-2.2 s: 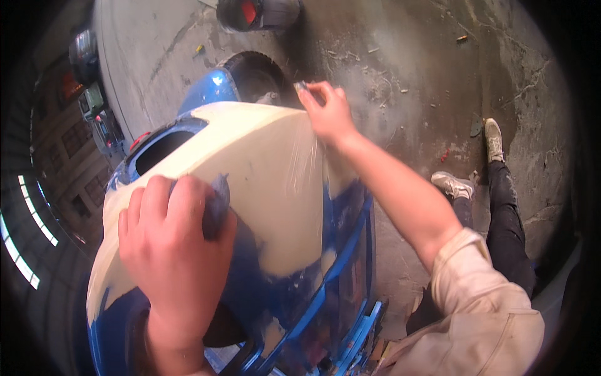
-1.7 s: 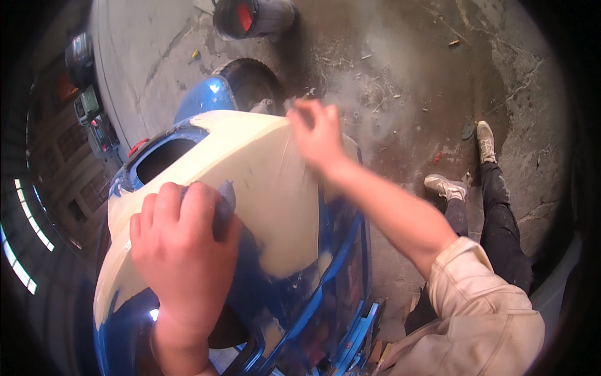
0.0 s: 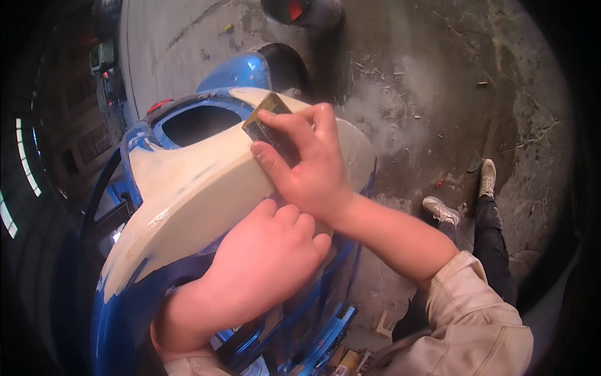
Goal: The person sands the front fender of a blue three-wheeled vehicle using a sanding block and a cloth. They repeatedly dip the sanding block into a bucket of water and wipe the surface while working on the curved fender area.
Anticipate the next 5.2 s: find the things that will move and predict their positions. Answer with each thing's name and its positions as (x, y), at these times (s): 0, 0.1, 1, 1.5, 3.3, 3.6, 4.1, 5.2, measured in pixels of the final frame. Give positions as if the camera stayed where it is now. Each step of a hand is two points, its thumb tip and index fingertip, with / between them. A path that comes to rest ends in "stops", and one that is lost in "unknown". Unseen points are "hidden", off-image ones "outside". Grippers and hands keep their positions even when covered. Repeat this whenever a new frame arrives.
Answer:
blue cloth: (279, 200) (281, 198) (219, 206) (245, 218) (270, 235) (274, 240) (207, 252) (324, 177)
folded gray sandpaper sheet: (272, 127) (290, 121) (308, 160) (307, 157) (308, 150) (312, 155) (280, 184) (437, 132)
left hand: (301, 254)/(300, 252) (302, 257)/(301, 255) (230, 231)/(221, 228) (245, 237)/(241, 238) (268, 248)/(266, 253) (271, 249)/(269, 255) (272, 247)/(270, 252) (362, 183)/(359, 181)
right hand: (286, 149)/(289, 122) (295, 142)/(300, 118) (284, 188)/(288, 158) (286, 203)/(276, 174) (291, 199)/(280, 173) (296, 201)/(285, 178) (289, 213)/(275, 193) (433, 153)/(430, 125)

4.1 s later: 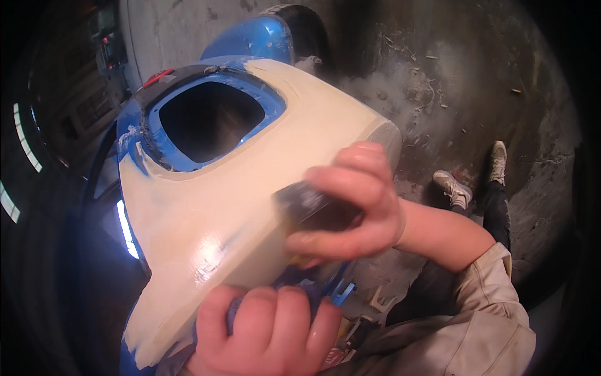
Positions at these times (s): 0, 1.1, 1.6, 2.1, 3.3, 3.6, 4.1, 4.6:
blue cloth: (235, 309) (351, 178) hidden hidden (413, 370) (389, 365) (385, 367) (458, 364)
folded gray sandpaper sheet: (313, 212) (490, 172) (508, 173) (518, 201) outside outside outside hidden
left hand: (306, 300)/(306, 310) (392, 190)/(389, 187) (353, 185)/(351, 178) (374, 210)/(372, 203) outside/(439, 372) outside outside outside/(519, 347)
right hand: (320, 243)/(309, 230) (481, 196)/(484, 160) (502, 184)/(505, 161) (522, 183)/(517, 165) outside unknown

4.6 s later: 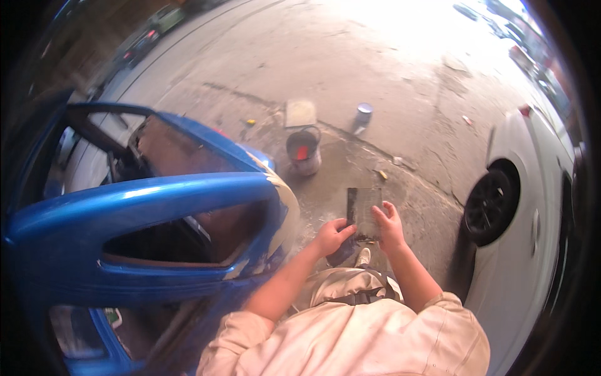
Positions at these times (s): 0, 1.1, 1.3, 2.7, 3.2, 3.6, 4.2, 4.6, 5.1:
blue cloth: (341, 252) (337, 159) (327, 165) (317, 157) (316, 155) (316, 158) (316, 156) stops
folded gray sandpaper sheet: (364, 211) (323, 144) (311, 155) hidden hidden (310, 148) stops
green sanding block: hidden (366, 136) (346, 136) (314, 162) (309, 157) (306, 152) (299, 144) stops
left hand: (356, 228)/(356, 228) (325, 145)/(326, 151) (317, 155)/(319, 161) (309, 153)/(311, 156) (304, 150)/(305, 155) (302, 150)/(305, 156) (309, 151)/(308, 158) (307, 148)/(301, 153) (310, 151)/(308, 153)
right hand: (375, 208)/(376, 205) (368, 130)/(367, 136) (346, 132)/(346, 138) (314, 162)/(316, 161) (310, 155)/(309, 155) (311, 146)/(311, 148) (315, 144)/(310, 143) (317, 145)/(312, 144) (309, 143)/(310, 143)

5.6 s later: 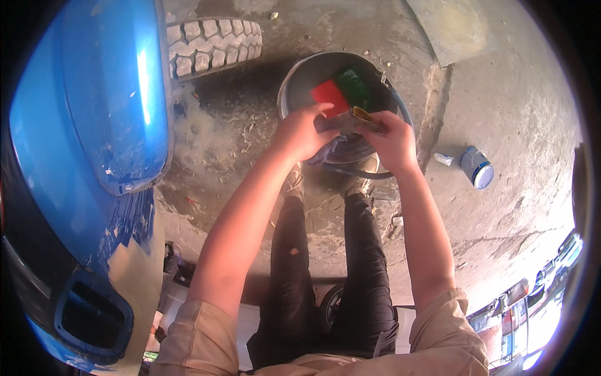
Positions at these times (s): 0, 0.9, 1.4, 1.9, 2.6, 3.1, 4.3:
blue cloth: (331, 149) (342, 156) (318, 137) (320, 122) hidden hidden (213, 234)
folded gray sandpaper sheet: (348, 121) (357, 115) (360, 114) (349, 110) (352, 120) (354, 127) (439, 244)
left hand: (335, 134)/(330, 107) (349, 133)/(344, 127) (331, 133)/(328, 109) (337, 113)/(331, 105) (323, 129)/(325, 115) (293, 111)/(300, 90) (226, 254)/(198, 225)
right hand: (361, 128)/(364, 115) (358, 119)/(366, 111) (364, 116)/(367, 115) (354, 113)/(354, 106) (347, 135)/(345, 120) (359, 140)/(369, 139) (458, 257)/(439, 231)

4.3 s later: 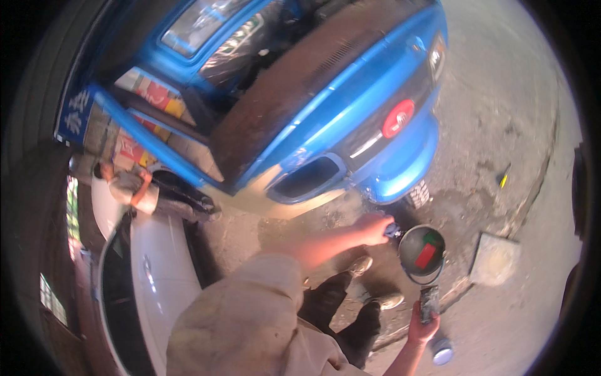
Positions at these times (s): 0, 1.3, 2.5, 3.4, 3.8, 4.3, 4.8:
blue cloth: (392, 230) (182, 142) (178, 145) (194, 171) (187, 166) stops
folded gray sandpaper sheet: (429, 304) (262, 251) (156, 246) (233, 247) (236, 196) (212, 181) (223, 197)
left hand: (385, 238)/(390, 224) (186, 150)/(178, 144) (182, 144)/(171, 142) (193, 161)/(190, 163) (184, 154)/(180, 159) (177, 150)/(177, 161) (179, 153)/(177, 163)
right hand: (433, 313)/(432, 299) (268, 265)/(269, 231) (149, 250)/(157, 250) (229, 248)/(243, 250) (237, 197)/(236, 200) (218, 173)/(221, 182) (219, 185)/(228, 196)

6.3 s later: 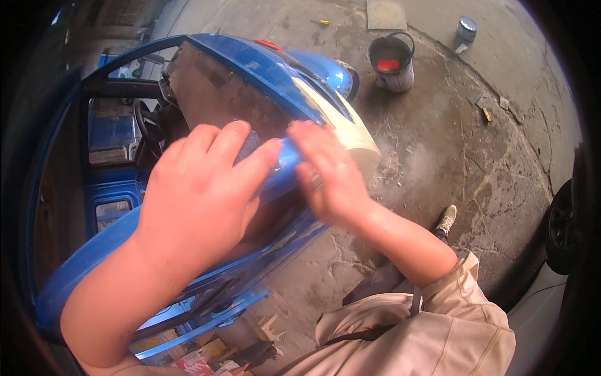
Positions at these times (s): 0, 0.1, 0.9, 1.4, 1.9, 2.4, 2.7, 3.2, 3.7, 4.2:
blue cloth: (249, 148) (253, 160) (245, 178) (243, 168) (242, 175) (237, 173) (238, 171) (237, 170) (236, 173) (229, 182)
folded gray sandpaper sheet: (316, 177) (310, 186) (347, 170) (335, 187) (336, 191) (344, 176) (345, 179) (343, 192) (339, 174) (310, 167)
left hand: (247, 190)/(252, 163) (245, 201)/(257, 172) (238, 214)/(239, 192) (242, 205)/(240, 184) (240, 205)/(234, 184) (240, 203)/(233, 183) (240, 203)/(233, 184) (239, 204)/(235, 183) (240, 201)/(233, 181) (234, 202)/(229, 179)
right hand: (300, 172)/(293, 134) (298, 175)/(284, 140) (319, 176)/(303, 135) (317, 187)/(299, 142) (321, 186)/(306, 140) (323, 182)/(311, 136) (324, 181)/(312, 138) (326, 188)/(313, 144) (327, 185)/(324, 137) (319, 192)/(310, 148)

